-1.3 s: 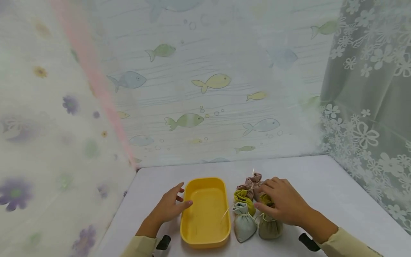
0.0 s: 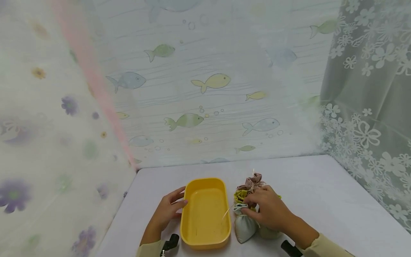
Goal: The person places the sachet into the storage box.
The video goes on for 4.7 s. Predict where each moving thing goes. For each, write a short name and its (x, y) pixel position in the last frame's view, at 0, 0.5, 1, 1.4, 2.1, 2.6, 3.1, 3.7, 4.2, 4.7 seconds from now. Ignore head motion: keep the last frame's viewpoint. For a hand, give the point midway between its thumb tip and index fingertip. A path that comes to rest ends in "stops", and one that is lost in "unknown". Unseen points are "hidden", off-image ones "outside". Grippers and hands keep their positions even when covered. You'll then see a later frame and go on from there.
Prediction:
pale blue-grey sachet: (245, 225) (244, 224) (241, 217) (239, 211) (233, 205) (224, 198) (217, 195) (212, 193) (205, 193) (201, 193)
right hand: (241, 209) (240, 208) (237, 202) (235, 195) (226, 189) (219, 184) (212, 181) (206, 181) (201, 180) (197, 181)

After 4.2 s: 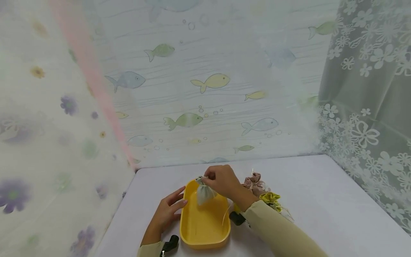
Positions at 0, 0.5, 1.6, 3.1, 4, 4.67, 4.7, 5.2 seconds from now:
right hand: (201, 180) (197, 181) (197, 182) (235, 193) (260, 200) (260, 212) stops

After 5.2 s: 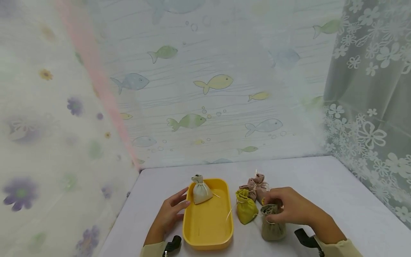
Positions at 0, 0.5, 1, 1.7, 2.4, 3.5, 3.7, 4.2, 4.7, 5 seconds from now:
olive green sachet: (273, 224) (273, 225) (268, 224) (258, 216) (246, 211) (229, 198) (226, 196) (221, 189) (219, 186) (219, 186)
right hand: (263, 212) (265, 209) (264, 206) (256, 201) (245, 198) (227, 185) (223, 183) (217, 177) (214, 174) (212, 173)

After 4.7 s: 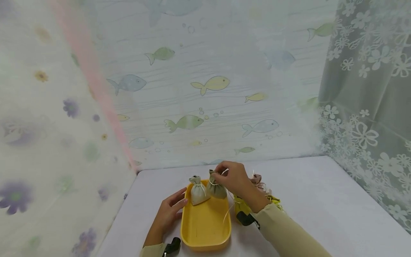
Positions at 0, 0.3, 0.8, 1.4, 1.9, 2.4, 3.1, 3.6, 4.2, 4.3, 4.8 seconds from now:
right hand: (211, 174) (210, 174) (210, 175) (211, 178) (210, 178) (216, 177) (227, 180) (233, 189) (234, 196) stops

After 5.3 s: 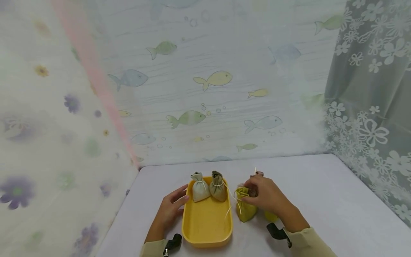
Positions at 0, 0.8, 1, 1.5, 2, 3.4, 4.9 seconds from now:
mustard yellow sachet: (245, 205) (246, 205) (246, 204) (246, 205) (245, 203) (232, 194) (206, 198)
right hand: (241, 194) (242, 195) (242, 194) (243, 194) (244, 195) (230, 181) (202, 186)

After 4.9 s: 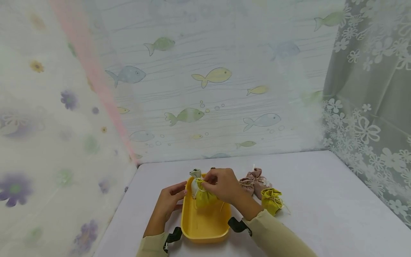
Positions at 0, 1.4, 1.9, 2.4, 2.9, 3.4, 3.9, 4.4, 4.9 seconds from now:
right hand: (201, 183) (201, 187) (213, 188) (232, 189) (252, 190) (262, 190) (264, 191) (262, 189) (262, 188)

